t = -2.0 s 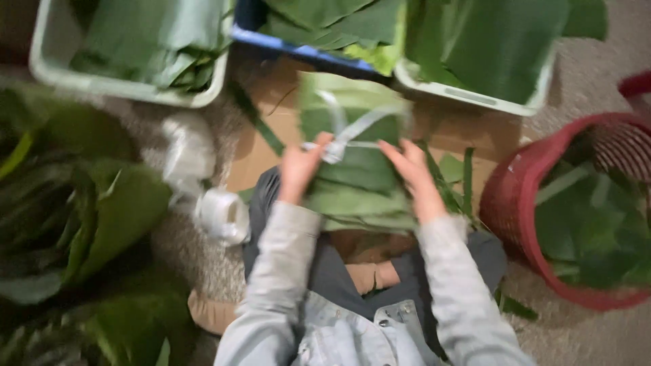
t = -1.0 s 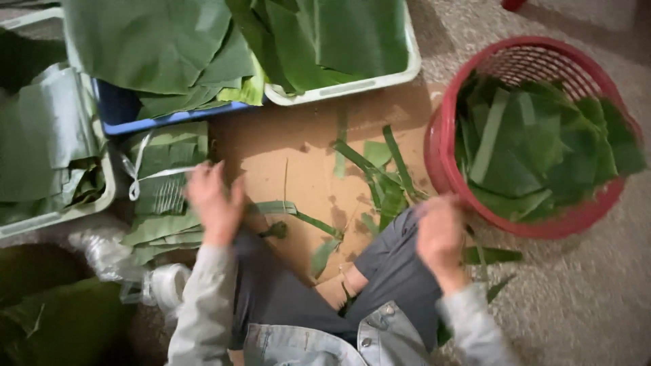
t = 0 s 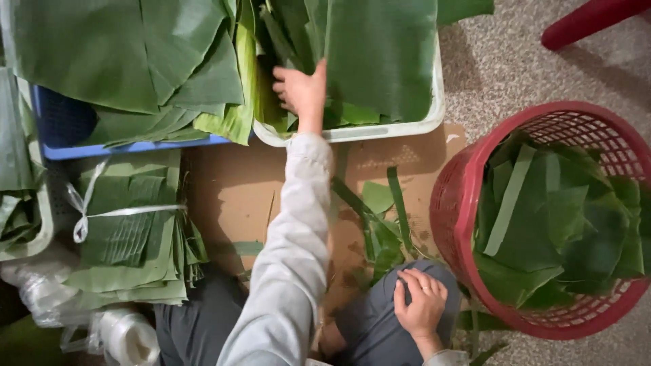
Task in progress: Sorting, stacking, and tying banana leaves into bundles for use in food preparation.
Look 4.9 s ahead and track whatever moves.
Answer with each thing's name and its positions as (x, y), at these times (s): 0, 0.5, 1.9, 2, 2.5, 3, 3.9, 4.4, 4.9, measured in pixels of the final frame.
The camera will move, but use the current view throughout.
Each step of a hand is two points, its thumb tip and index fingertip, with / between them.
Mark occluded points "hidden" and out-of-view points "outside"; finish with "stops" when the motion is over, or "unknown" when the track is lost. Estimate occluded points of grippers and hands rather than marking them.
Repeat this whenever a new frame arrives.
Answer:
bunch of large dark banana leaves: (371, 61) (381, 58) (159, 193) stops
smooth broad banana leaf sheet: hidden hidden hidden hidden (321, 37) (237, 254) (231, 331) outside outside
pale square banana leaf sheet: hidden hidden hidden hidden hidden hidden (219, 184) (307, 294) (300, 203)
left hand: (324, 56)/(272, 55) (358, 65)/(338, 76) (261, 120)/(193, 114) (279, 77)/(296, 32) (290, 49)/(287, 33) (171, 222)/(181, 221) (288, 221)/(287, 219) (245, 325)/(268, 305) (139, 226)/(74, 233)
right hand: (399, 284)/(400, 273) (400, 286)/(401, 275) (403, 278)/(405, 271) (405, 277)/(407, 269) (404, 280)/(405, 272) (399, 279)/(401, 276) (409, 279)/(409, 272) (344, 287)/(390, 226) (334, 237)/(342, 235)

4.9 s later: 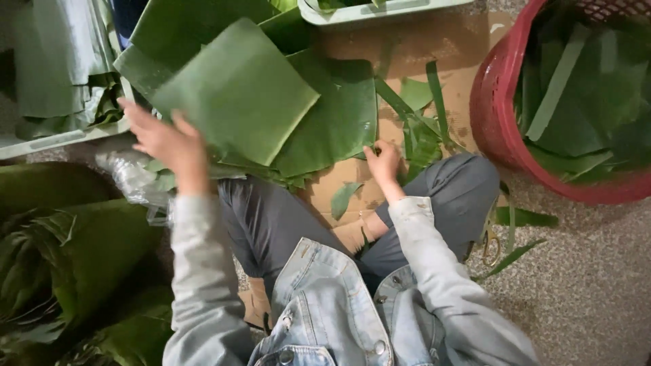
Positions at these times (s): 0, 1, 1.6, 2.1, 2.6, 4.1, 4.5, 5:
smooth broad banana leaf sheet: (236, 91) (219, 58) (323, 75) stops
large pale ribbed banana leaf sheet: hidden hidden (336, 126) (192, 70) (239, 97) stops
pale square banana leaf sheet: (331, 117) (381, 138) (369, 153) (386, 134) (355, 130) stops
small dark ribbed leaf piece: hidden hidden hidden hidden hidden (626, 27) (418, 176) (384, 193)
left hand: (186, 109)/(135, 101) (267, 121)/(271, 111) (341, 167)/(334, 169) (164, 91)/(162, 97) (344, 186)/(352, 169) (338, 169)/(340, 152) (419, 202)/(416, 176) (378, 196)/(385, 201)
right hand: (364, 150)/(373, 149) (373, 114)/(383, 116) (380, 141)/(406, 132) (404, 144)/(419, 154) (435, 133)/(448, 121) (618, 64)/(617, 68) (449, 174)/(461, 168) (426, 170)/(421, 175)

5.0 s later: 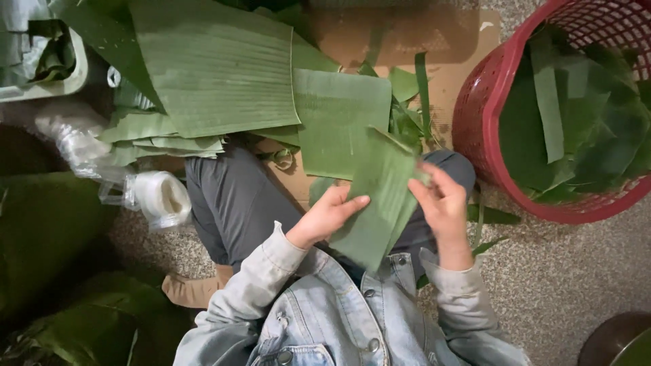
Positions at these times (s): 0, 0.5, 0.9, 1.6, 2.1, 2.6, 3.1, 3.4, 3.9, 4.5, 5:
small dark ribbed leaf piece: (376, 198) (365, 206) (363, 207) (345, 134) (345, 130) (337, 126) (337, 126) (337, 126) (337, 126) hidden hidden
small green ribbed leaf piece: hidden hidden hidden (355, 211) (356, 160) (359, 159) (356, 191) (357, 201) (364, 162) (364, 133) (342, 130)
left hand: (364, 196)/(370, 202) (355, 183)/(363, 192) (354, 191)/(364, 192) (348, 204)/(345, 195) (332, 158)/(335, 145) (333, 153)/(330, 151) (346, 169)/(352, 172) (346, 176)/(355, 179) (353, 138)/(355, 140) (335, 142)/(340, 117) (336, 148)/(353, 124)
right hand: (415, 176)/(410, 180) (389, 223)/(368, 211) (395, 209)/(379, 207) (344, 116)/(346, 115) (346, 114)/(363, 103) (360, 159)/(363, 136) (366, 201)/(358, 195) (362, 217)/(361, 203) (362, 149)/(365, 143) (376, 126)/(385, 122) (364, 135)/(368, 108)

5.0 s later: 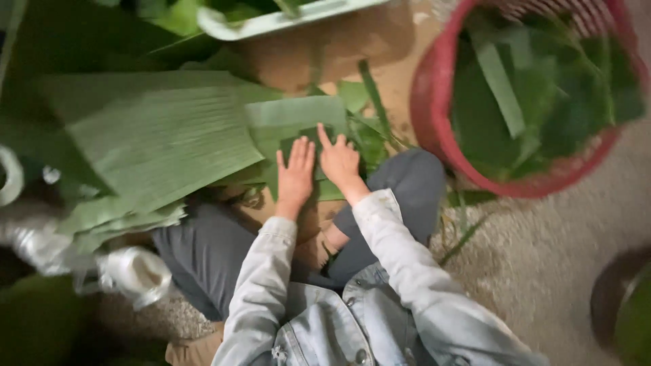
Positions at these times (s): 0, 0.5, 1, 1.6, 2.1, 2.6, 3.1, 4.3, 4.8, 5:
glossy bright green leaf piece: hidden (531, 101) (523, 95) (401, 150) (332, 143) (316, 148) (345, 181) stops
dark green rectangular leaf piece: hidden hidden hidden (494, 119) (494, 119) (494, 119) (490, 112) (400, 213) (394, 210) (394, 208)
left hand: (305, 173)/(315, 146) (299, 174)/(314, 144) (297, 175)/(311, 144) (335, 167)/(348, 153) (291, 150)/(285, 139) (287, 160)/(289, 145) (292, 173)/(287, 151) (345, 210)/(343, 203) (354, 215)/(349, 218) (349, 214)/(346, 224)
right hand: (329, 153)/(326, 127) (490, 108)/(497, 100) (514, 103)/(519, 107) (456, 170)/(471, 181) (334, 179)/(342, 177) (323, 184)/(320, 191) (490, 122)/(492, 116) (466, 186)/(469, 175) (379, 218)/(395, 217) (376, 219)/(394, 216)

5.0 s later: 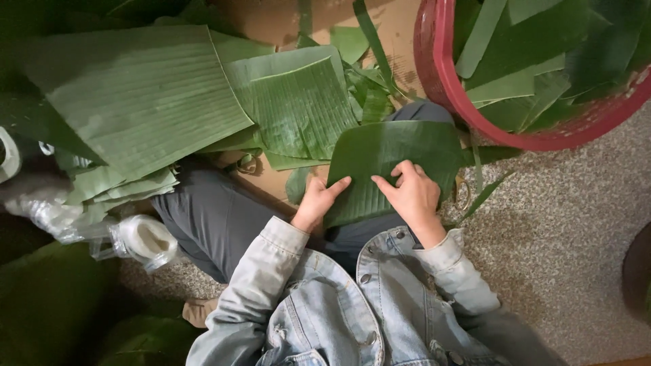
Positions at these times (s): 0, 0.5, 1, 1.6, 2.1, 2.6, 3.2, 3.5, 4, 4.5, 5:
large pale ribbed banana leaf sheet: (137, 94) (137, 94) (137, 94) (137, 94) (137, 94) (137, 94) (137, 94) (163, 84) (317, 104) (311, 105) (299, 98)
dark green rectangular leaf piece: (392, 170) (315, 116) (313, 107) (320, 98) (317, 97) (307, 101) (303, 101) (303, 101) hidden hidden hidden
small dark rounded leaf strip: hidden hidden hidden hidden hidden hidden (404, 134) (405, 131) (404, 127) (309, 92) (288, 80)
left hand: (348, 179)/(345, 190) (277, 133)/(278, 135) (276, 122)/(275, 124) (311, 120)/(310, 92) (329, 131)/(334, 109) (330, 131)/(335, 107) (271, 116)/(271, 93) (212, 107)/(217, 93) (286, 141)/(291, 139) (283, 147)/(293, 139) (315, 152)/(318, 128)
right hand: (376, 183)/(396, 179) (374, 161)/(378, 160) (347, 102)/(369, 84) (372, 96)/(382, 83) (345, 105)/(370, 84) (351, 98)/(362, 88) (419, 126)/(426, 124) (423, 129)/(425, 127) (421, 130)/(423, 125) (323, 103)/(342, 94) (331, 93)/(343, 78)

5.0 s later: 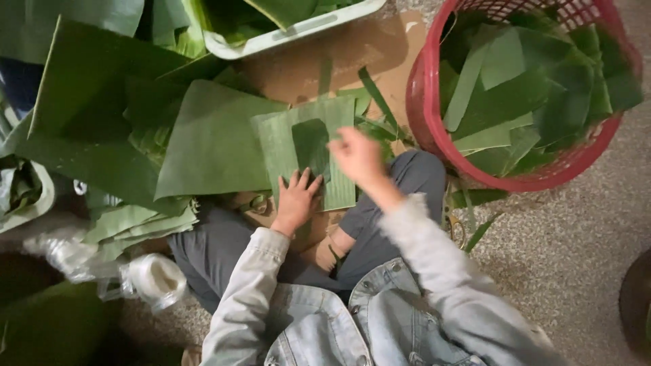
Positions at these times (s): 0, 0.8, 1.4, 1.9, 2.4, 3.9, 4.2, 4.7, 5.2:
bright green triangular leaf piece: hidden (460, 76) (290, 181) (272, 164) (289, 143) (272, 156) stops
long pale-backed leaf piece: hidden hidden hidden hidden hidden (479, 42) (347, 190) (322, 209) (328, 171)
left hand: (318, 200)/(320, 177) (312, 196)/(316, 173) (289, 204)/(313, 159) (299, 170)/(286, 169) (312, 177)/(315, 162) (320, 176)/(307, 158) (298, 173)/(351, 179) (307, 191)/(307, 178) (325, 197)/(319, 181)
right hand: (332, 148)/(342, 134) (457, 76)/(468, 64) (377, 149)/(391, 136) (344, 163)/(348, 160) (341, 165)/(348, 155) (505, 69)/(509, 64) (386, 171)/(374, 170) (328, 227)/(310, 234) (330, 186)/(347, 179)

